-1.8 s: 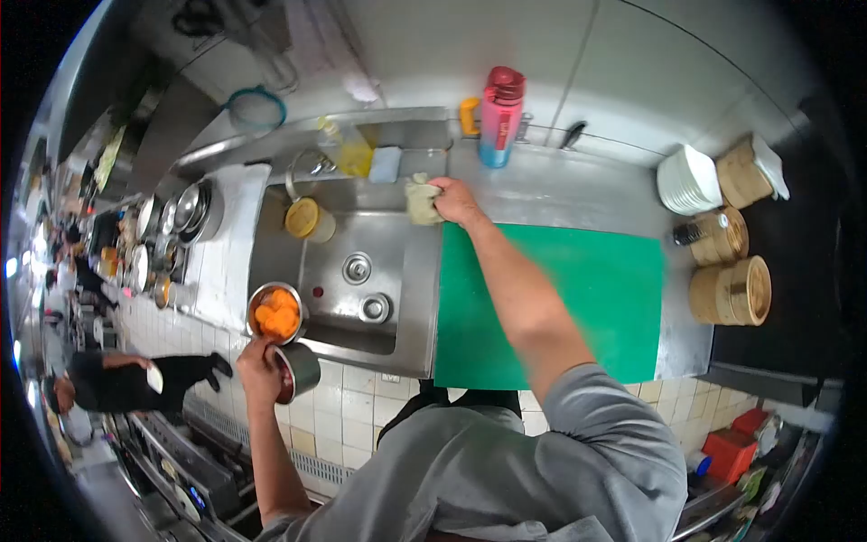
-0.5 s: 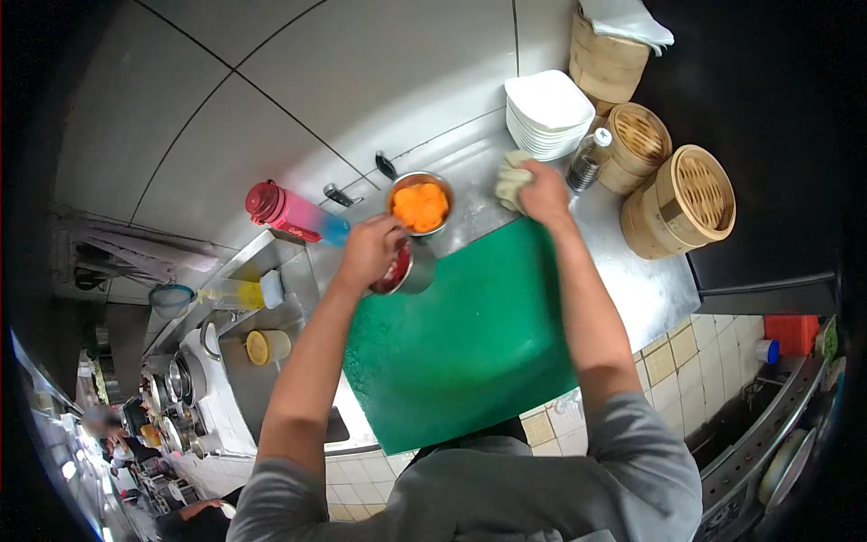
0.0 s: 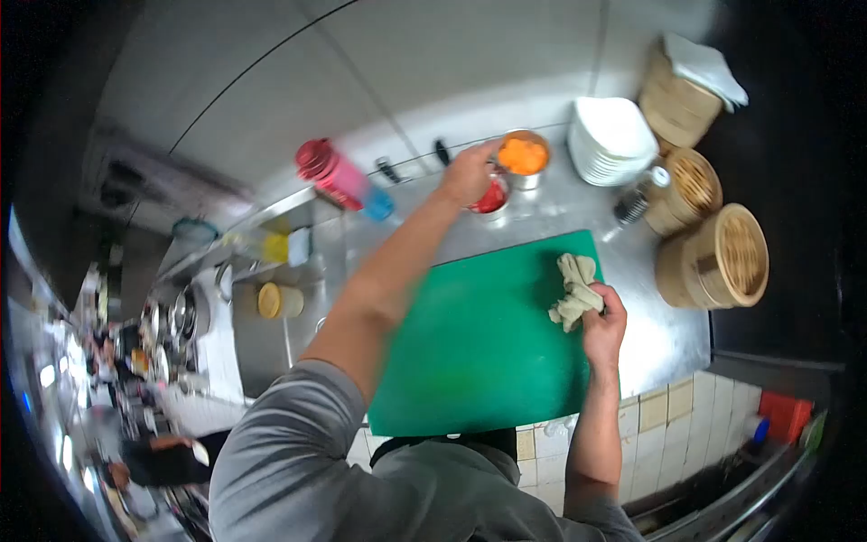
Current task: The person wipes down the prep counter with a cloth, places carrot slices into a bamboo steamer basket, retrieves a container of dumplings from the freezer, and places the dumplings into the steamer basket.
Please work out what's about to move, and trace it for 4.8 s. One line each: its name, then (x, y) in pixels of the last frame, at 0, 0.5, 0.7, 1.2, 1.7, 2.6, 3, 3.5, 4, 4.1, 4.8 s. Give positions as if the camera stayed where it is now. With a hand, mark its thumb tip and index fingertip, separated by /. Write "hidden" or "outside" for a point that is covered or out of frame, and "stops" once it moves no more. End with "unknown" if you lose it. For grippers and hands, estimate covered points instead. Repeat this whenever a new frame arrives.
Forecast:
beige wiping cloth: (574, 291) (427, 229) (419, 211) (364, 214) (328, 258) (615, 298) (479, 280) (310, 367) (532, 356) (563, 335) (535, 262)
pink and blue water bottle: (344, 180) (328, 184) (296, 210) (276, 326) (237, 388) (362, 179) stops
left hand: (492, 167)/(495, 151) (329, 173)/(300, 173) (290, 210)/(268, 204) (271, 336)/(249, 313) (235, 392)/(223, 382) (344, 202)/(314, 174) (259, 439)/(234, 425) (231, 439)/(212, 430) (314, 511)/(315, 503) (306, 502)/(308, 495) (257, 478)/(250, 466)
right hand: (584, 311)/(581, 289) (413, 245)/(423, 226) (400, 231)/(412, 203) (359, 228)/(354, 207) (332, 266)/(325, 250) (628, 302)/(635, 278) (481, 292)/(478, 273) (310, 361)/(304, 343) (547, 356)/(541, 330) (584, 335)/(598, 315) (517, 277)/(518, 262)

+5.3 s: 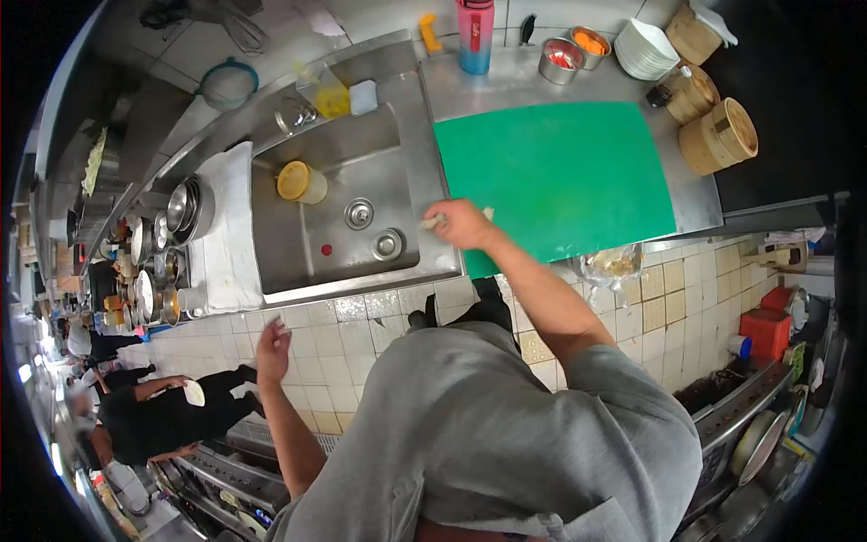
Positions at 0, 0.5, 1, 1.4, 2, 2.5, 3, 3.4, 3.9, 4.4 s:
beige wiping cloth: (458, 217) (452, 174) (526, 226) (687, 199) (587, 122) (388, 134) (394, 191) (377, 209) (304, 247) (220, 328)
left hand: (287, 334)/(278, 317) (306, 415)/(308, 409) (394, 302)/(389, 283) (486, 280)/(488, 263) (481, 278)/(479, 255) (355, 387)/(342, 384) (349, 428)/(346, 425) (244, 352)/(243, 351) (274, 384)/(278, 382) (195, 363)/(201, 366)
right hand: (445, 214)/(435, 204) (460, 192)/(456, 181) (533, 254)/(528, 242) (695, 186)/(696, 182) (596, 115)/(593, 114) (386, 120)/(382, 117) (389, 167)/(391, 152) (370, 186)/(366, 167) (294, 232)/(302, 223) (208, 335)/(218, 316)

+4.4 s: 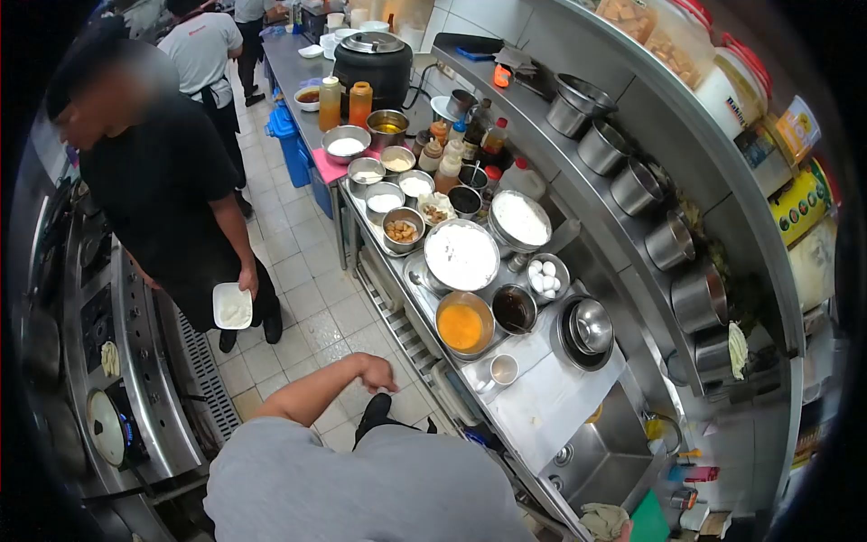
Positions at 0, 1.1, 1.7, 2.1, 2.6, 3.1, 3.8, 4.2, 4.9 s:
beige wiping cloth: (603, 522) outside outside outside outside outside outside outside outside
left hand: (396, 392)/(386, 393) outside outside outside outside outside outside outside outside
right hand: (615, 529)/(618, 520) outside outside outside outside outside outside outside outside

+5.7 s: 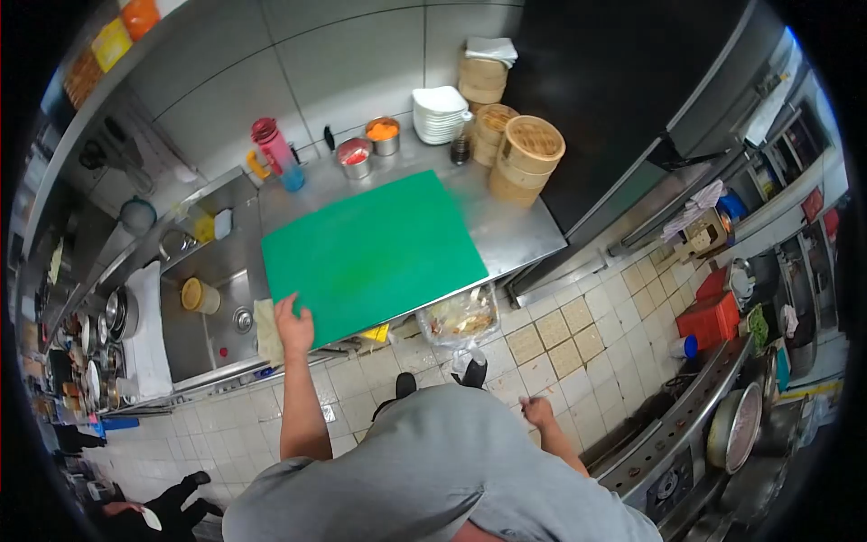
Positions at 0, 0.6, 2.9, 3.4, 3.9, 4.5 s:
left hand: (301, 310)/(295, 295) (548, 239)/(549, 209) unknown
right hand: (521, 406)/(526, 413) (586, 381)/(583, 383) unknown

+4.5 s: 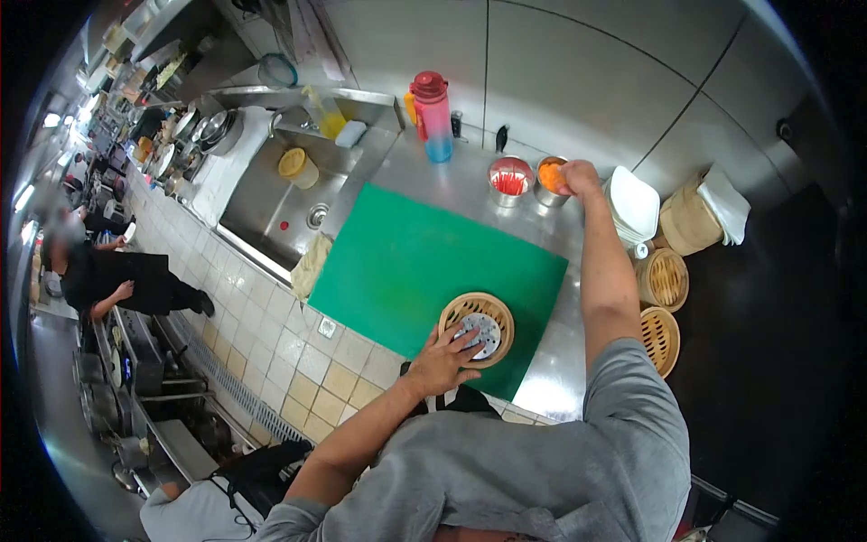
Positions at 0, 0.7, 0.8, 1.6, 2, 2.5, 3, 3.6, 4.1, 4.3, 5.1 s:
round carrot slices: (558, 179) (478, 337) (479, 335) (476, 327) (478, 325) (483, 334) (482, 343) stops
left hand: (477, 376)/(482, 346) (460, 334)/(460, 325) (460, 330)/(460, 320) (467, 344)/(458, 328) (464, 349)/(468, 342) (468, 350)/(470, 335) (470, 364)/(459, 347) outside (721, 492)/(729, 475) (723, 506)/(719, 503) (733, 505)/(734, 501)
right hand: (559, 167)/(561, 172) (477, 340)/(477, 335) (477, 339)/(478, 333) (478, 325)/(479, 317) (494, 331)/(495, 322) (556, 408)/(563, 399) outside outside outside outside (717, 528)/(733, 515)

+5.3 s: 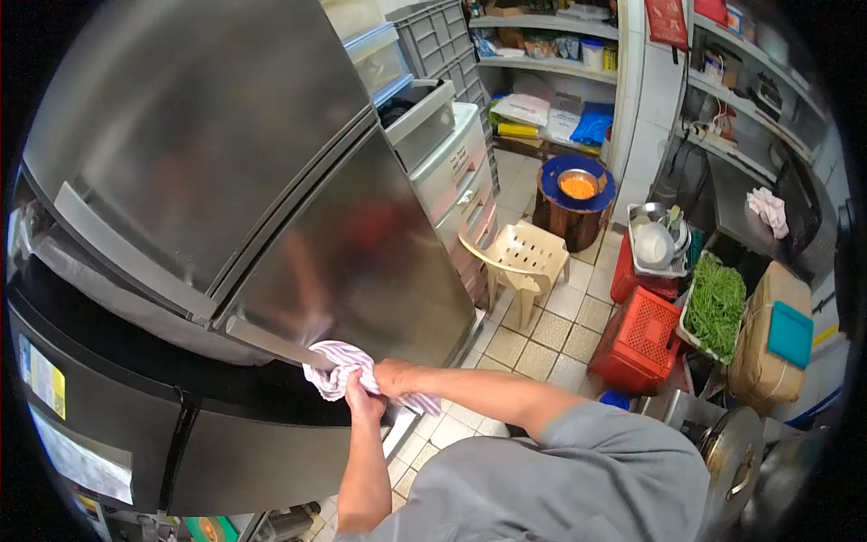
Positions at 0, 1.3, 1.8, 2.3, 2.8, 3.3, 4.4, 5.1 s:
steel freezer door: (203, 135) outside outside stops
knotted clear plastic bag of food: hidden (196, 112) (206, 101) (194, 130) (197, 184) (197, 195) (189, 201) (189, 201)
clear plastic food container: hidden (143, 84) (143, 84) (143, 84) (143, 84) (143, 84) (148, 73) (157, 59)
green-lidded food container: hidden (171, 84) (171, 84) (171, 84) (171, 84) (171, 84) (169, 88) (191, 64)
left hand: (352, 373)/(365, 364) (268, 425)/(263, 418) (203, 127)/(188, 96) (180, 165)/(170, 162) (192, 195)/(189, 197) (187, 226)/(185, 198) (144, 97)/(121, 88) (166, 133)/(169, 90)
right hand: (389, 393)/(381, 376) (632, 117)/(607, 87) (418, 222)/(393, 223) (451, 193)/(434, 186) (395, 190)/(365, 183) (281, 97)/(261, 86) (195, 68)/(180, 55) (211, 96)/(181, 79)

